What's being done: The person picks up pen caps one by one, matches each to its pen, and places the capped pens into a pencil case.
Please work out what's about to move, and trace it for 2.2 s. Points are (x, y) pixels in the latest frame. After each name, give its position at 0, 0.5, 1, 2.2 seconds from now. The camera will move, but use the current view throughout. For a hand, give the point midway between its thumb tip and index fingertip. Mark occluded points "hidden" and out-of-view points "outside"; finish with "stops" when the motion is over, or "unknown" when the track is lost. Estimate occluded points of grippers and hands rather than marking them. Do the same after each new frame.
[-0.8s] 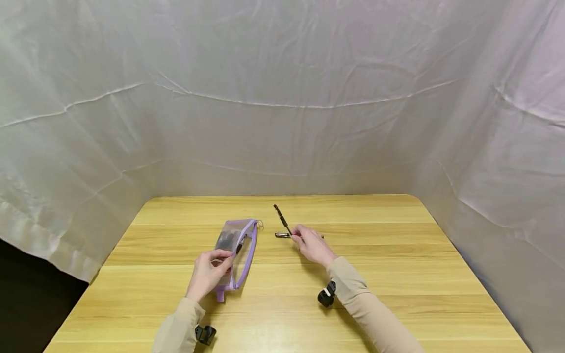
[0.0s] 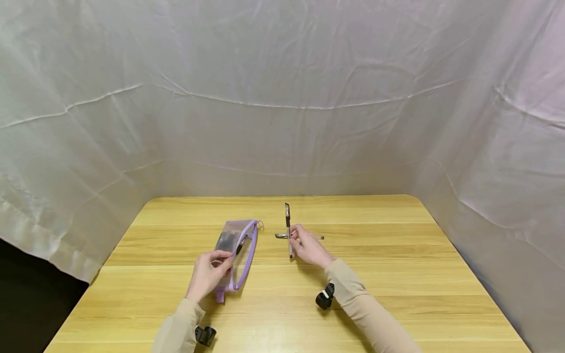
black and clear gel pen: (289, 230) (288, 234) (284, 236) (269, 239)
right hand: (290, 237) (287, 240) (284, 240) (270, 244)

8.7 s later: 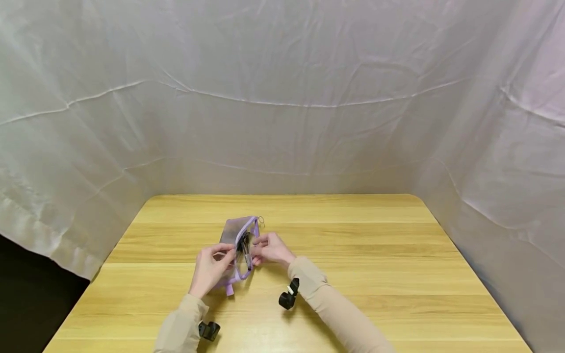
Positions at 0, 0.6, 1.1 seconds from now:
black and clear gel pen: (250, 244) (262, 240) (260, 243)
right hand: (253, 249) (270, 249) (270, 253)

